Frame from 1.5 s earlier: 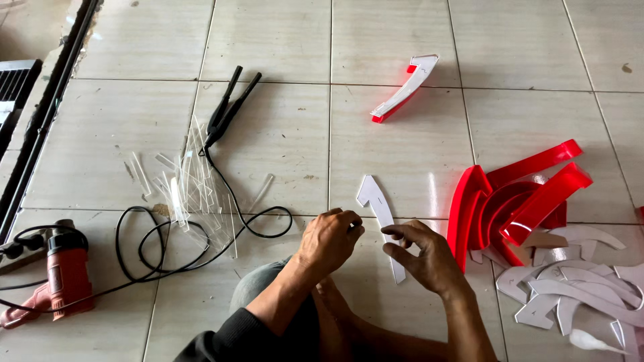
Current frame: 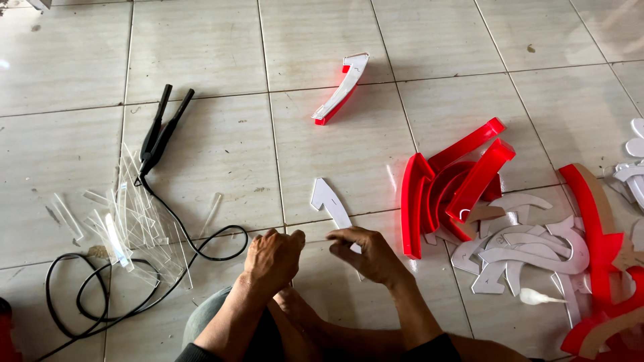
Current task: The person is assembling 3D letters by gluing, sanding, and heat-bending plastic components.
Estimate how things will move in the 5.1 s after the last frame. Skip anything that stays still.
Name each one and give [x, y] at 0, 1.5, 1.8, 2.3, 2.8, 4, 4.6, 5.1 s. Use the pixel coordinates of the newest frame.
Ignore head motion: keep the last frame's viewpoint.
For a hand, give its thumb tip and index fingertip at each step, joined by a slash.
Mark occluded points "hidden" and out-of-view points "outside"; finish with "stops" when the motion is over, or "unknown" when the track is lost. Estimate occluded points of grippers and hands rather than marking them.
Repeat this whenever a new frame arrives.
white curved flat letter piece: [340, 216] [330, 225] [331, 226] [331, 226] [330, 227] [333, 237] [335, 233] [317, 222]
left hand: [293, 248]/[292, 252] [278, 223]/[282, 213] [285, 229]/[288, 218] [286, 235]/[288, 225] [285, 234]/[287, 225] [277, 229]/[285, 221] [260, 228]/[265, 214] [304, 200]/[306, 200]
right hand: [332, 244]/[327, 235] [332, 257]/[331, 235] [333, 256]/[332, 235] [334, 258]/[333, 237] [333, 258]/[332, 236] [339, 234]/[343, 209] [336, 233]/[335, 226] [311, 244]/[304, 229]

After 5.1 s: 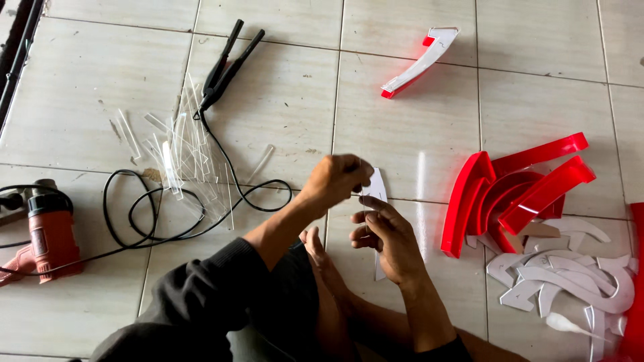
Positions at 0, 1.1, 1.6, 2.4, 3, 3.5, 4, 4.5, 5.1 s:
white curved flat letter piece: [378, 196] [383, 211] [398, 232] [385, 215] [382, 210] [381, 211] [381, 208] [387, 216] [398, 218]
clear plastic strip: [359, 195] [351, 197] [369, 168] [352, 169] [351, 168] [351, 168] [351, 167] [354, 170] [364, 168]
left hand: [373, 171]/[373, 171] [359, 160]/[358, 161] [360, 163]/[355, 160] [350, 192]/[350, 187] [350, 190]/[349, 187] [349, 191]/[348, 189] [348, 191]/[348, 187] [352, 190]/[350, 190] [361, 195]/[357, 193]
right hand: [369, 216]/[362, 200] [382, 228]/[384, 211] [366, 201]/[368, 191] [355, 200]/[355, 189] [351, 204]/[357, 186] [350, 205]/[354, 193] [349, 204]/[350, 195] [502, 254]/[516, 239] outside

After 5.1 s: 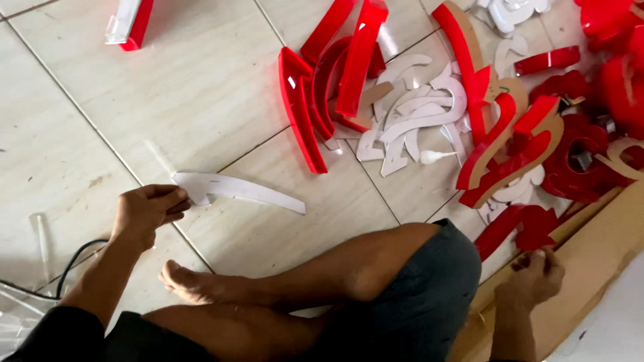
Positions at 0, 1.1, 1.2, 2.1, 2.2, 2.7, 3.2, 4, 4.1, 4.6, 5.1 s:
white curved flat letter piece: [240, 188] [223, 194] [223, 195] [216, 189] [217, 189] [217, 188] [218, 189] [218, 190] [219, 190] [221, 195] [222, 195]
small white glue bottle: [431, 157] [389, 146] [343, 153] [219, 205] [220, 205] [218, 204] [218, 204] [229, 205] [227, 208] [232, 178] [233, 146]
clear plastic strip: [164, 162] [152, 171] stops
left hand: [185, 193]/[182, 192] [170, 195]/[166, 192] [170, 196]/[166, 193] [170, 196]/[167, 194] [171, 195]/[167, 193] [172, 194]/[166, 193] [171, 194]/[166, 193] [173, 194]/[166, 194] [173, 195]/[166, 194] [171, 198]/[165, 196] [168, 198]/[164, 195]
right hand: [537, 250]/[540, 246] [388, 134]/[385, 122] [340, 160]/[335, 134] [211, 215]/[210, 197] [210, 215]/[209, 197] [211, 213]/[207, 197] [212, 214]/[208, 199] [228, 217]/[223, 202] [227, 220]/[221, 206] [229, 189]/[229, 171] [234, 157]/[229, 136]

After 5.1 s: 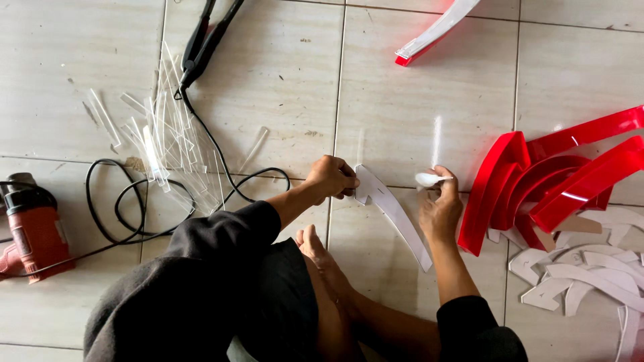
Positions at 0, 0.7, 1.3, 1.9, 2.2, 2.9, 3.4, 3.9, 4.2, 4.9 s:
white curved flat letter piece: [394, 211] [397, 212] [398, 212] [398, 212] [399, 211] [401, 213] [399, 213] [384, 204] [348, 184] [381, 145]
left hand: [357, 184]/[353, 179] [356, 183]/[352, 179] [356, 182]/[353, 179] [357, 183]/[354, 180] [358, 183]/[354, 179] [356, 184]/[354, 179] [356, 185]/[353, 179] [305, 171]/[313, 170] [272, 143]/[283, 127] [289, 172]/[303, 159]
right hand: [421, 188]/[433, 171] [354, 192]/[359, 191] [356, 193]/[359, 191] [356, 193]/[360, 191] [356, 193]/[359, 191] [357, 193]/[360, 191] [360, 193]/[360, 190] [387, 217]/[392, 195] [353, 197]/[349, 174] [386, 154]/[367, 148]

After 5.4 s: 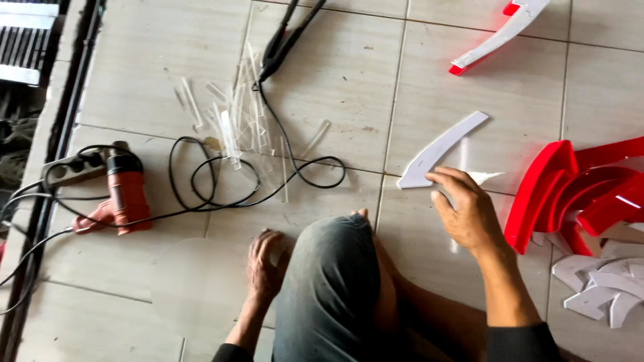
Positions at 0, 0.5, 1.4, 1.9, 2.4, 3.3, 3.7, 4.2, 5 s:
white curved flat letter piece: [439, 147] [439, 147] [439, 147] [439, 147] [439, 147] [438, 147] [455, 163] stops
small white glue bottle: [477, 179] [474, 183] [466, 164] [366, 132] [361, 131] stops
black hair straightener: [281, 44] [281, 44] [281, 45] [212, 56] [470, 192] [532, 204] [485, 201] [452, 195] [445, 196]
left hand: [287, 246]/[285, 234] [285, 254]/[287, 240] [275, 76]/[263, 74] [210, 102]/[189, 88] [427, 210]/[441, 191] [374, 196]/[383, 194] [383, 194]/[388, 195] [392, 260]/[394, 253] [384, 287]/[393, 260]
right hand: [437, 193]/[428, 175] [479, 206]/[473, 182] [452, 163]/[462, 152] [361, 140]/[367, 120] [455, 199]/[490, 159] [492, 219]/[507, 181] [456, 211]/[473, 179] [439, 209]/[448, 179] [431, 209]/[439, 180]

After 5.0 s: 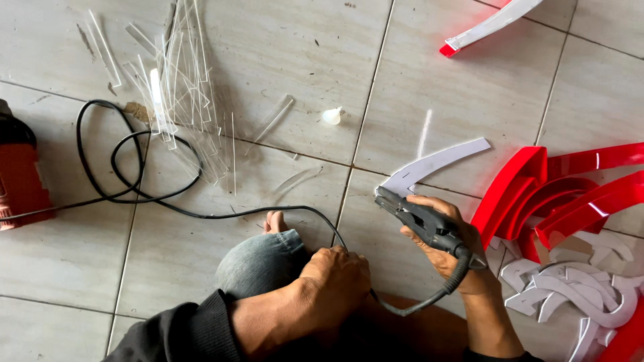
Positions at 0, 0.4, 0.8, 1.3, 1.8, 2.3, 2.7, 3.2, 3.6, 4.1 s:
black hair straightener: [425, 222] [418, 224] [418, 226] [417, 225] [411, 222] [422, 226] [416, 229] stops
left hand: [344, 308]/[357, 274] [345, 309]/[355, 282] [352, 306]/[352, 297] [351, 290]/[354, 287] unknown
right hand: [406, 231]/[419, 198] [398, 236]/[410, 204] [399, 235]/[409, 206] [396, 233]/[408, 204] [394, 230]/[401, 203] [398, 237]/[405, 207] [394, 239]/[403, 209] stops

